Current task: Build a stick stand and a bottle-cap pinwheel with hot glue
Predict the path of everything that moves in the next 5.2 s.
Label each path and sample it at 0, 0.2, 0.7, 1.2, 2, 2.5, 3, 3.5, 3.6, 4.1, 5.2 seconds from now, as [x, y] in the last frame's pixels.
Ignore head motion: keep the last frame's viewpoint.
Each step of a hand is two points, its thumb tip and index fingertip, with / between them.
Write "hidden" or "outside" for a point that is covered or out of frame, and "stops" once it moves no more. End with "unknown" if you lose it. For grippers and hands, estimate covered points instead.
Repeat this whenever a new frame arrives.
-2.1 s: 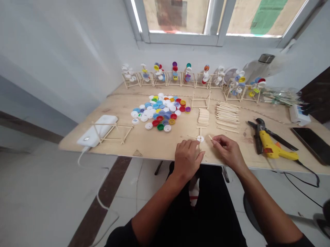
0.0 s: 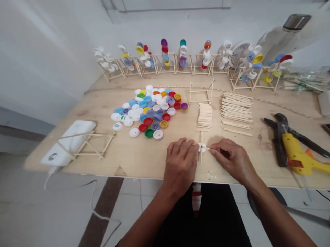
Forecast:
left hand: [193, 156]/[200, 147] [193, 156]/[200, 147] [194, 148]/[199, 148] [193, 146]/[199, 149] [194, 147]/[199, 149] [193, 147]/[199, 149] [194, 147]/[199, 149] [197, 155]/[202, 145] [204, 164]/[205, 147] [208, 171]/[207, 151] [191, 141]/[193, 140]
right hand: [213, 150]/[209, 152] [213, 150]/[209, 151] [213, 150]/[209, 150] [214, 150]/[209, 149] [215, 148]/[211, 148] [215, 148]/[210, 148] [215, 149]/[210, 148] [220, 147]/[215, 142] [221, 147]/[215, 142] [223, 147]/[217, 142] [227, 144]/[219, 140]

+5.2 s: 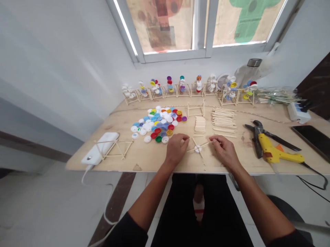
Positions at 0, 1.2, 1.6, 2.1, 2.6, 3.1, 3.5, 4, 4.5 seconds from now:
left hand: [188, 140]/[190, 140] [185, 153]/[188, 149] [190, 156]/[194, 152] [189, 155]/[194, 152] [188, 152]/[192, 149] [187, 152]/[191, 149] [187, 154]/[192, 152] stops
right hand: [214, 141]/[209, 140] [214, 141]/[209, 141] [214, 142]/[209, 141] [211, 143]/[207, 142] [207, 148]/[201, 142] stops

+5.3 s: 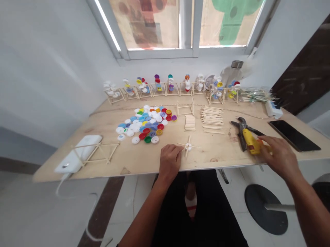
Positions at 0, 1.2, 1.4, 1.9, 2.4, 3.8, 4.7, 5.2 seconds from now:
yellow hot glue gun: [253, 143] [244, 141] [221, 153] [203, 166] [203, 167] [204, 165] [202, 166] [210, 163]
right hand: [262, 145]/[257, 139] [235, 150]/[234, 146] [214, 161]/[212, 158] [201, 172]/[201, 171] [202, 171]/[203, 174] [205, 170]/[205, 173] [203, 171]/[203, 173] [206, 169]/[209, 170]

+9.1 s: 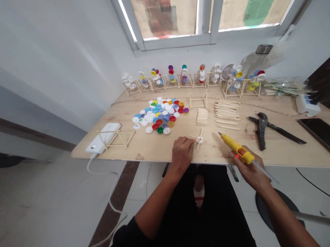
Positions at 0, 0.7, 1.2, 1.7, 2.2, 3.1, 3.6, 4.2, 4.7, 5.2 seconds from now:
white bottle-cap hub with wooden spokes: [200, 140] [199, 140] [199, 139] [199, 140] [199, 140] [199, 139] [205, 141] [208, 139] [207, 139] [226, 155]
yellow hot glue gun: [238, 149] [237, 149] [238, 149] [238, 149] [238, 149] [241, 148] [247, 145] [248, 145] [248, 146] [260, 146]
left hand: [192, 144]/[196, 144] [189, 144]/[195, 140] [188, 146]/[191, 140] [189, 146]/[198, 140] [191, 147]/[199, 140] [184, 144]/[192, 136] [196, 150]/[201, 144] [202, 148]/[206, 144] [204, 147]/[202, 150] [213, 159]/[213, 163]
right hand: [232, 155]/[236, 159] [231, 154]/[237, 159] [232, 155]/[237, 159] [231, 154]/[236, 158] [232, 155]/[235, 157] [235, 153]/[235, 153] [239, 150]/[236, 151] [239, 149]/[237, 151] [240, 149]/[237, 148] [248, 148]/[243, 149]

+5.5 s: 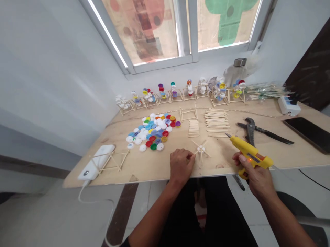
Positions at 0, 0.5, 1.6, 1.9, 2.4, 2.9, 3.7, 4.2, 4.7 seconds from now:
yellow hot glue gun: [251, 152] [248, 152] [246, 152] [246, 151] [245, 152] [227, 168] [217, 173] stops
left hand: [194, 157]/[194, 161] [187, 141]/[189, 141] [183, 151]/[184, 151] [183, 151]/[184, 153] [189, 157]/[190, 153] [190, 160]/[191, 156] stops
right hand: [239, 156]/[236, 157] [236, 157]/[233, 157] [235, 155]/[233, 157] [235, 156]/[233, 156] [234, 156]/[233, 157] [218, 174]/[220, 172] [211, 178]/[216, 181] stops

